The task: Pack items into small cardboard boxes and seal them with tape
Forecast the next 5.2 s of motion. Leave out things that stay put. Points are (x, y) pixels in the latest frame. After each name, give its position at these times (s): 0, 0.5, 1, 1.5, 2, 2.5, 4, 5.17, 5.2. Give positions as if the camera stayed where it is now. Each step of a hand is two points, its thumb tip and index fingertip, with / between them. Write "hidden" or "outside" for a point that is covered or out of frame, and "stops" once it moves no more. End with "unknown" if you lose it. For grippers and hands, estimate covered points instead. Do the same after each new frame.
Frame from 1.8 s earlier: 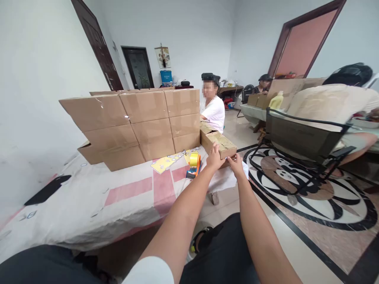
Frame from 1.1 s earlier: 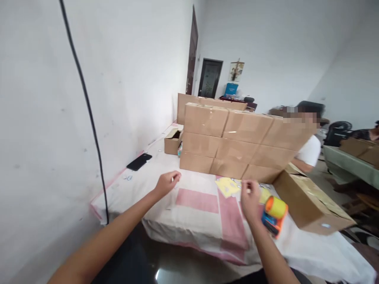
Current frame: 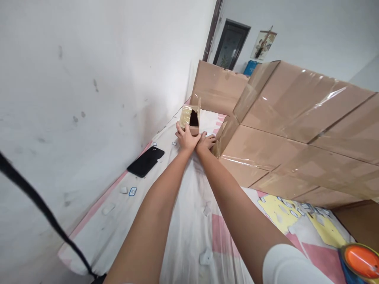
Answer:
small cardboard box with glossy taped flaps: (191, 118) (168, 144) (253, 259) (248, 256) outside outside outside outside outside
pink and teal soft pack: (205, 167) (198, 193) (281, 274) (294, 269) outside outside outside outside outside
left hand: (200, 134)/(189, 126) (173, 179)/(150, 160) outside/(226, 264) outside/(220, 244) outside outside/(251, 283) outside/(272, 280) outside/(260, 267) outside/(260, 267)
right hand: (197, 134)/(196, 132) (185, 191)/(192, 170) (284, 283)/(280, 238) (297, 267)/(303, 254) outside outside outside/(274, 276) outside/(297, 269) outside/(297, 269)

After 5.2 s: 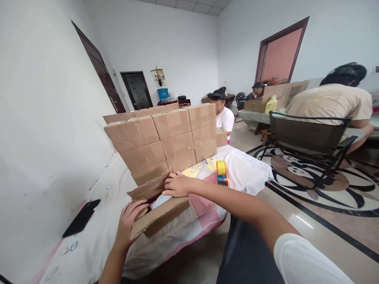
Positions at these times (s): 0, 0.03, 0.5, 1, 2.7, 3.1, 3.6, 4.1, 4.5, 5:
orange and blue tape dispenser: (222, 173) (222, 173) (222, 173) (222, 173) hidden (218, 185) (219, 187) (218, 189) (219, 189) (217, 191)
left hand: (146, 223)/(148, 206) (146, 224)/(148, 206) (136, 207)/(134, 199) (147, 213)/(148, 201) (208, 200)/(207, 202) (221, 203)/(224, 212) (221, 206)/(222, 219) (219, 207)/(219, 221) stops
right hand: (163, 196)/(168, 193) (163, 196)/(167, 193) (175, 173)/(174, 164) (220, 158)/(227, 153) unknown

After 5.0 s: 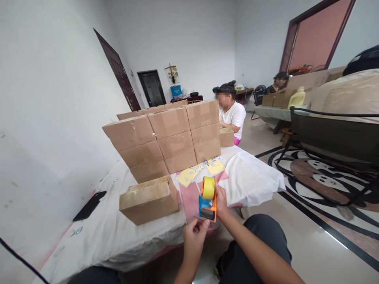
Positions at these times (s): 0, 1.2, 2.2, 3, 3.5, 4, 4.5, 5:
orange and blue tape dispenser: (208, 199) (201, 199) (203, 201) (206, 201) (234, 180) (208, 178) stops
strip of clear tape: hidden hidden hidden hidden (189, 235) (173, 217) (167, 202) (151, 182)
left hand: (207, 219)/(207, 228) (198, 219)/(197, 227) (190, 226)/(193, 237) (198, 229)/(201, 241) (191, 222)/(192, 236) (174, 216)/(179, 218) (162, 210)/(168, 209) (154, 201)/(152, 192)
right hand: (215, 183)/(215, 190) (208, 183)/(206, 191) (207, 185)/(206, 194) (209, 184)/(209, 189) (232, 159)/(228, 164) (207, 169)/(210, 169) (166, 199)/(167, 202) (150, 180)/(154, 181)

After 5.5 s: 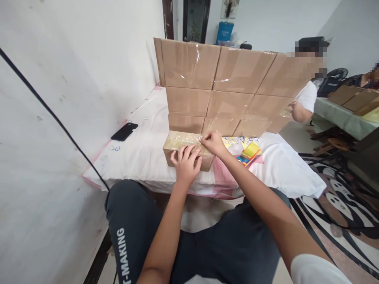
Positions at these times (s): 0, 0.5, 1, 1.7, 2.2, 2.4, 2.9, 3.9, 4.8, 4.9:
small white label sticker: hidden hidden hidden hidden hidden hidden (254, 139) (257, 133) (210, 156) (210, 158)
right hand: (200, 140)/(204, 141) (249, 132)/(248, 133) unknown

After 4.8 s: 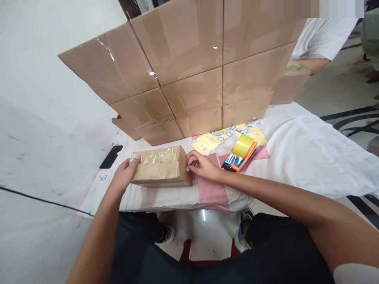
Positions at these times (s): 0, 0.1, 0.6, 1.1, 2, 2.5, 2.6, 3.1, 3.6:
small cardboard box with glossy taped flaps: (161, 166) (161, 167) (161, 167) (158, 174) (157, 174) (184, 137) (227, 119) (319, 129) (298, 111)
small white label sticker: (188, 168) (188, 170) (187, 169) (181, 185) (179, 190) (232, 168) (250, 160) (283, 141) (303, 130)
left hand: (140, 157)/(139, 164) (140, 157)/(140, 164) (139, 158)/(139, 165) (117, 167)/(121, 163) (175, 194)/(153, 189) (218, 179)/(206, 181) (257, 170)/(275, 163) (330, 153)/(358, 134) (202, 154)/(203, 142)
right hand: (188, 169)/(187, 161) (187, 171)/(187, 162) (187, 169)/(184, 161) (181, 182)/(185, 172) (179, 186)/(184, 179) (221, 171)/(229, 159) (266, 162)/(275, 148) (341, 150)/(349, 145) (321, 89)/(330, 88)

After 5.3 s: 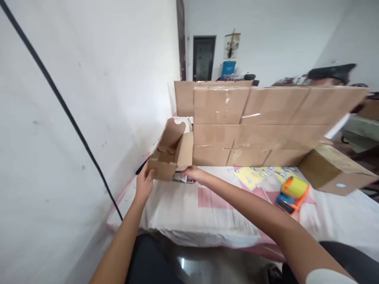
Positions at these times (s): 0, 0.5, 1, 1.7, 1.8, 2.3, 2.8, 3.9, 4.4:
long brown cardboard box: (171, 151) (240, 200) (244, 205) (253, 215) (252, 214) (246, 206) (243, 195) (251, 201) (256, 207)
green and white drink carton: hidden (329, 157) (264, 190) (235, 207) (234, 206) (227, 205) (238, 201) hidden hidden
left hand: (153, 167)/(154, 161) (205, 183)/(205, 182) unknown

